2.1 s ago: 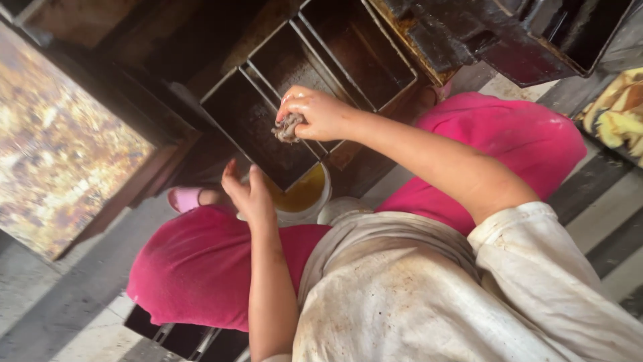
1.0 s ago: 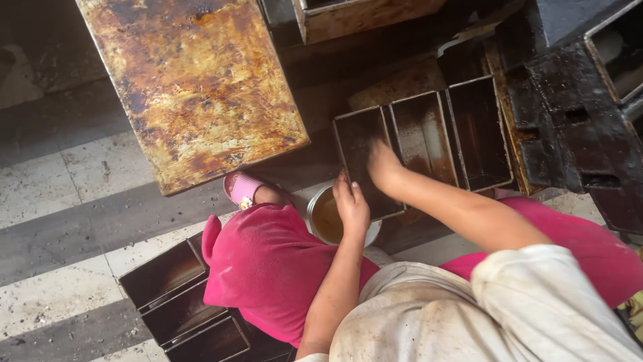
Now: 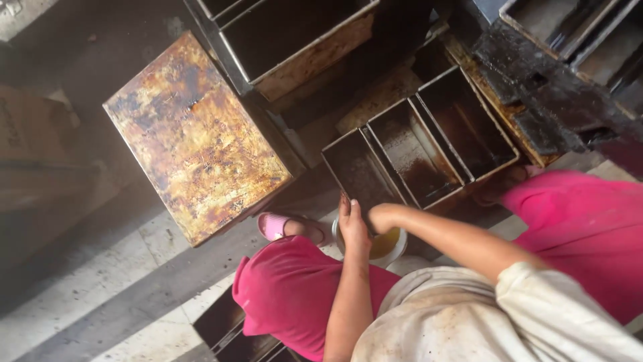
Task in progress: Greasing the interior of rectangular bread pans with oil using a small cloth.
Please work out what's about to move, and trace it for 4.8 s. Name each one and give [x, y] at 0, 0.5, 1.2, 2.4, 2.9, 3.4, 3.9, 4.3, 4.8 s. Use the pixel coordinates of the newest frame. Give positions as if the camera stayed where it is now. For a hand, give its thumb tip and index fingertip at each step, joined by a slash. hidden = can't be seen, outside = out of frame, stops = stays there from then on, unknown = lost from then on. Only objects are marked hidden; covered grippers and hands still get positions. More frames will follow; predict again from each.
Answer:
small oily cloth: hidden [346, 156] hidden [355, 141] [358, 139] [361, 145] hidden hidden hidden
left hand: [354, 201]/[346, 190] [355, 203]/[349, 189] [355, 206]/[352, 194] [365, 198]/[359, 187] [364, 199]/[359, 189] [361, 199]/[355, 187] [357, 203]/[353, 191] [349, 207]/[344, 195] [341, 204]/[335, 191]
right hand: [378, 231]/[380, 229] [348, 160]/[343, 153] [374, 221]/[376, 221] [355, 143]/[355, 136] [362, 141]/[362, 138] [361, 156]/[364, 145] [357, 193]/[356, 189] [350, 181]/[352, 178] [375, 227]/[374, 223]

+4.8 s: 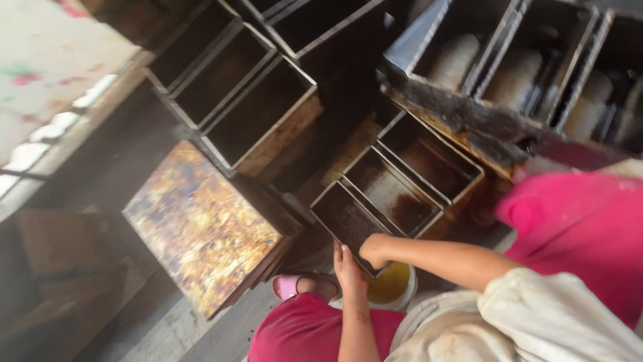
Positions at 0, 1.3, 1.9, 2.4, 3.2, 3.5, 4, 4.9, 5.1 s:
small oily cloth: hidden [487, 169] [488, 153] [460, 160] [480, 172] [500, 168] [535, 167] [453, 177] hidden
three-compartment metal bread pan: [392, 191] [410, 193] [208, 237] [160, 206] [159, 222] stops
three-compartment metal bread pan: [223, 75] [223, 75] [223, 75] [223, 75] [271, 82] [346, 161] [409, 184] [382, 189] [381, 187]
left hand: [342, 247]/[335, 236] [384, 202]/[373, 210] [167, 306]/[187, 297] [251, 197]/[233, 199] [312, 137]/[309, 142] [394, 220]/[395, 221] [441, 229]/[434, 230] [378, 224]/[368, 217] [379, 223]/[371, 214]
right hand: [380, 265]/[379, 260] [504, 169]/[483, 150] [501, 150]/[481, 134] [476, 157]/[459, 141] [493, 174]/[477, 158] [516, 168]/[500, 147] [545, 146]/[528, 155] [455, 178]/[451, 169] [440, 186]/[437, 182]

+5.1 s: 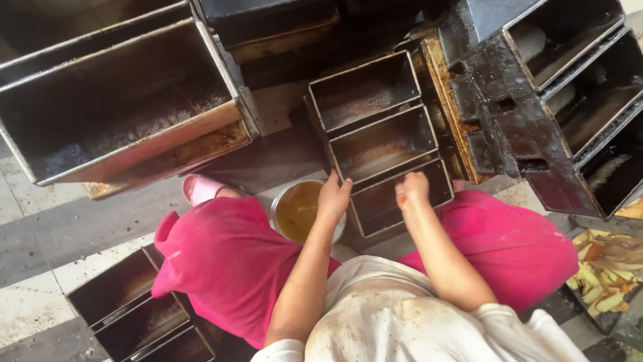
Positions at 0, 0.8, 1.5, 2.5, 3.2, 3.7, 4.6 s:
three-compartment metal bread pan: [383, 144] [379, 140] [381, 139] [379, 143] [374, 152] [374, 149] [379, 157]
left hand: [348, 179]/[341, 168] [346, 175]/[342, 161] [346, 176]/[338, 159] [342, 172]/[331, 156] stops
right hand: [406, 174]/[406, 169] [393, 175]/[395, 174] [358, 216]/[354, 215] [357, 225]/[360, 224] [342, 234]/[345, 236] [420, 197]/[421, 192] [415, 215]/[415, 213]

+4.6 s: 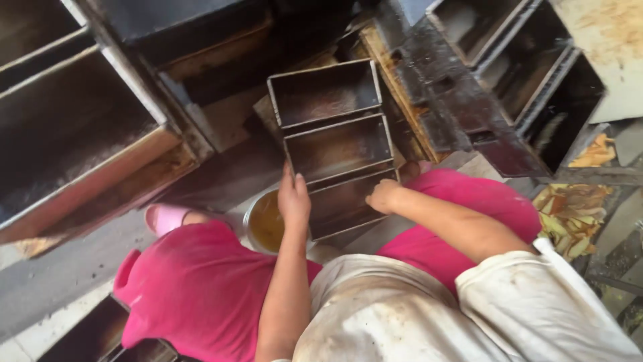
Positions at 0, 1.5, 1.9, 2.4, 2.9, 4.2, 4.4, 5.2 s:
three-compartment metal bread pan: [338, 149] [348, 139] stops
right hand: [384, 199]/[383, 198] [367, 202]/[368, 201] [318, 219]/[324, 219] [326, 221]/[327, 221] [336, 224]/[328, 225] [350, 233]/[343, 233] [378, 189]/[379, 179] [362, 207]/[368, 209]

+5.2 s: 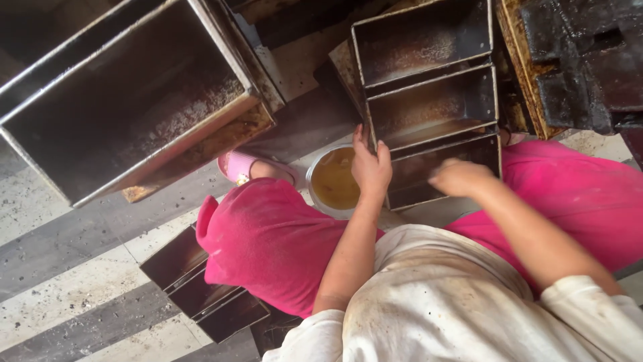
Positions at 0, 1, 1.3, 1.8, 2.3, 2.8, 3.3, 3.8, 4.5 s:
small oily cloth: hidden [488, 146] [492, 144] [482, 165] [439, 192] [398, 217] hidden hidden hidden
three-compartment metal bread pan: [432, 108] [396, 101] [395, 131] [419, 129] [411, 117] [426, 126] [423, 120] [426, 129] [432, 120]
left hand: [381, 143]/[357, 126] [351, 173]/[340, 148] [330, 166]/[329, 152] [349, 139]/[342, 118] [334, 157]/[314, 155] [342, 149]/[322, 138] [352, 157]/[332, 142] [348, 157]/[335, 142] [349, 152]/[335, 137]
right hand: [431, 181]/[437, 183] [509, 151]/[504, 139] [512, 150]/[503, 137] [493, 171]/[487, 150] [397, 193]/[392, 192] [403, 222]/[395, 220] [439, 171]/[430, 169] [433, 179]/[429, 179] [441, 180]/[437, 181]

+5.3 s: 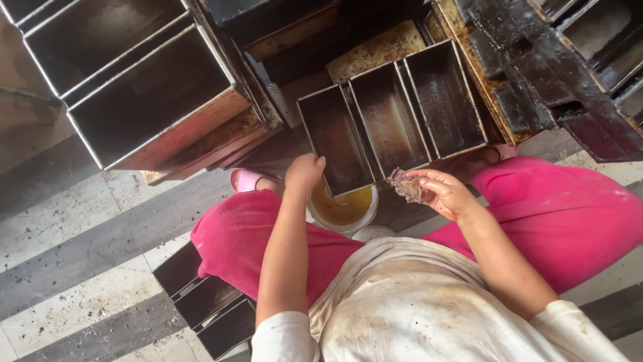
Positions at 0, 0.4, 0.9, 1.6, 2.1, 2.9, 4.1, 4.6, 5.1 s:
small oily cloth: [407, 185] [404, 196] [346, 203] hidden hidden [353, 199] [346, 200] [347, 204] [354, 200]
three-compartment metal bread pan: [390, 121] [361, 109] [357, 110] [357, 110] [357, 110] [357, 110] [357, 110] [357, 110] [367, 116]
left hand: [324, 158]/[317, 164] [293, 138]/[284, 144] [287, 154]/[273, 134] [306, 168]/[296, 142] [311, 166]/[301, 138] [306, 163]/[295, 137] [306, 160]/[295, 134] [306, 161]/[296, 135] [303, 155]/[288, 138]
right hand: [422, 181]/[409, 175] [416, 189]/[403, 185] [350, 208]/[347, 199] [322, 172]/[322, 164] [340, 218]/[340, 216] [351, 206]/[349, 194] [350, 207]/[340, 198] [351, 208]/[341, 210] [355, 211]/[353, 187]

